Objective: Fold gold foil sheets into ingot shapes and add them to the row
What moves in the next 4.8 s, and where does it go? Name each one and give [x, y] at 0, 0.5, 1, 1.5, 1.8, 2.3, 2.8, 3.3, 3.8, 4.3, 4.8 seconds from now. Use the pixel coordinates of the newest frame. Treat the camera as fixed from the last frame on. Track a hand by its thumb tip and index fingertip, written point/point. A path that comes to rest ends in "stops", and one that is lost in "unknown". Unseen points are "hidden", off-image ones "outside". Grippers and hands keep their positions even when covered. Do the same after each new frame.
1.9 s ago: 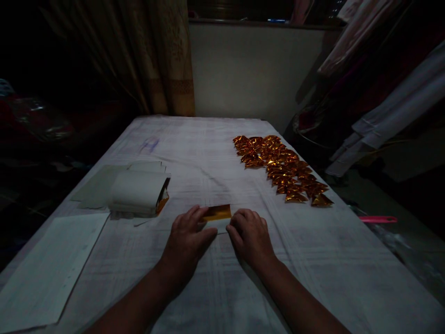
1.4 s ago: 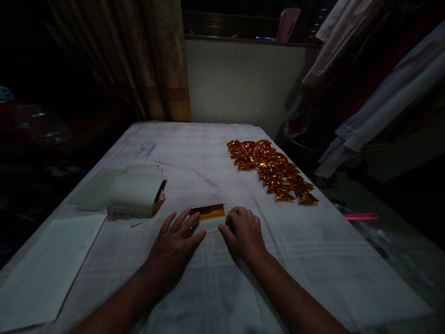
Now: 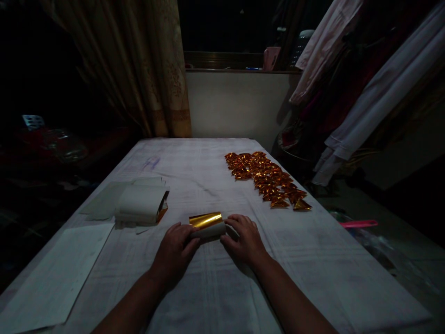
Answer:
gold foil sheet with white backing: [208, 226] [201, 224] [208, 240] [216, 236] [213, 233] [217, 230] [213, 226] [212, 226] [211, 224] [215, 223] [217, 229]
left hand: [198, 239]/[199, 238] [193, 228]/[187, 228] [198, 231]/[194, 215] [212, 261]/[216, 239] [211, 254]/[212, 235] [214, 248]/[216, 228] [204, 235]/[207, 236] [201, 230]/[203, 218] [200, 226]/[200, 219] [216, 246]/[221, 227] [212, 249]/[219, 227]
right hand: [225, 236]/[222, 223] [226, 229]/[223, 214] [224, 230]/[220, 215] [228, 223]/[226, 212] [225, 239]/[224, 215] [231, 233]/[222, 229] [225, 231]/[220, 230] [222, 226]/[221, 227] [224, 222]/[224, 228] [222, 222]/[220, 226] [227, 233]/[229, 240]

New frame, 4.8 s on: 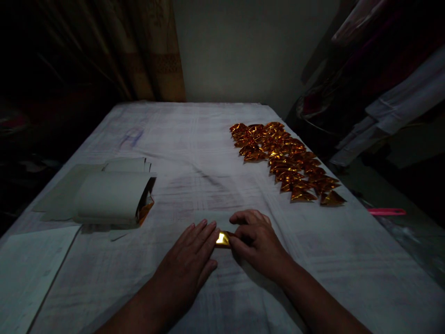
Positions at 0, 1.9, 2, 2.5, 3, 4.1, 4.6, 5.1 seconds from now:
gold foil sheet with white backing: [220, 231] [218, 227] [218, 227] [214, 223] [212, 225] stops
left hand: [213, 259]/[222, 232] [210, 259]/[222, 237] [212, 259]/[222, 237] [213, 262]/[227, 241] [217, 264]/[228, 243] [211, 267]/[230, 251] stops

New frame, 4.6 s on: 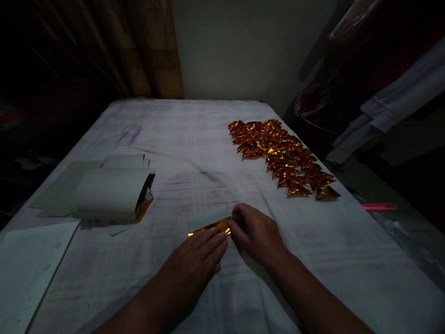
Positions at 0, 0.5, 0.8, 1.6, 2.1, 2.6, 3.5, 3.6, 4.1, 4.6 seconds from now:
gold foil sheet with white backing: [211, 223] [210, 223] [212, 225] [194, 236] [207, 230] [210, 226] [218, 222] [219, 223] [218, 223] [215, 220]
left hand: [211, 260]/[230, 245] [214, 259]/[231, 244] [206, 266]/[222, 248] [190, 273]/[203, 254] [188, 270]/[203, 256] [191, 257]/[200, 253] [204, 247]/[207, 248] [207, 249]/[209, 246] [205, 246]/[202, 247] [203, 242]/[201, 246]
right hand: [234, 222]/[232, 220] [228, 226]/[229, 224] [229, 225]/[228, 223] [203, 258]/[196, 235] [223, 254]/[222, 222] [225, 247]/[223, 217] [216, 242]/[212, 243] [218, 243]/[214, 246] [212, 243]/[214, 245] [214, 234]/[216, 236]

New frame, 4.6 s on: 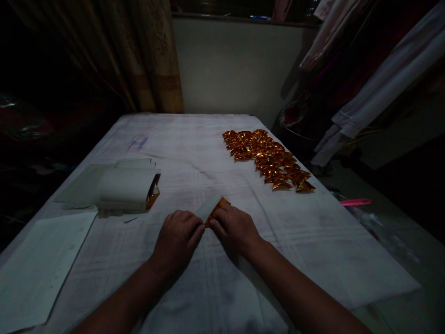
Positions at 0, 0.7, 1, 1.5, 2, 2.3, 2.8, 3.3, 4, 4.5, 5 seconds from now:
gold foil sheet with white backing: [213, 209] [212, 210] [212, 209] [214, 211] [217, 211] [216, 214] [212, 215] [206, 221] [209, 217] stops
left hand: [203, 226]/[201, 231] [204, 224]/[199, 231] [203, 224]/[199, 221] [203, 224]/[209, 221] [206, 223]/[212, 221] [207, 225]/[206, 223] [199, 224]/[203, 223] [204, 247]/[209, 227] [209, 251]/[217, 228] stops
right hand: [212, 221]/[214, 223] [213, 221]/[216, 224] [211, 223]/[215, 223] [220, 221]/[222, 223] [235, 213]/[225, 202] [230, 217]/[224, 206] [223, 218]/[217, 212] [213, 234]/[212, 234] [219, 224]/[222, 227] stops

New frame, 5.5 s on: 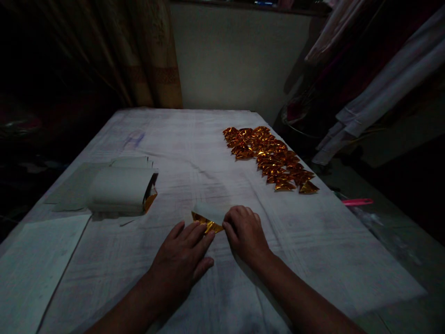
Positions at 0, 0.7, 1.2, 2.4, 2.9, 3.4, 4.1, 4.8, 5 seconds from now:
left hand: [211, 254]/[216, 235] [204, 258]/[214, 238] [205, 257]/[215, 232] [202, 253]/[213, 238] [202, 233]/[210, 228] [192, 219]/[195, 219] [194, 225]/[196, 226] [198, 226]/[200, 223] [198, 226]/[200, 222]
right hand: [227, 222]/[225, 224] [223, 226]/[220, 227] [220, 226]/[221, 232] [227, 221]/[224, 223] [216, 237]/[212, 227] [213, 235]/[216, 227] [216, 228]/[217, 227] [222, 219]/[223, 221] [223, 217]/[223, 219]

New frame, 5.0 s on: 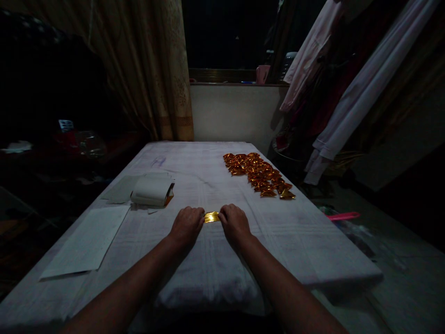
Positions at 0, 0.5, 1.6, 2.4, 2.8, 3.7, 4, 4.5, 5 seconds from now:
gold foil sheet with white backing: [212, 217] [207, 217] [205, 219] [218, 219] [215, 218] [202, 205] stops
left hand: [201, 218]/[203, 216] [201, 218]/[200, 220] [201, 232]/[204, 219] [210, 220]/[212, 217] [206, 215]/[212, 215] unknown
right hand: [220, 213]/[220, 215] [209, 228]/[207, 214] [206, 228]/[205, 214] [233, 222]/[226, 211] [224, 220]/[218, 213] [212, 217]/[207, 213] [207, 217]/[202, 212] [212, 221]/[204, 207] [213, 219]/[206, 203]

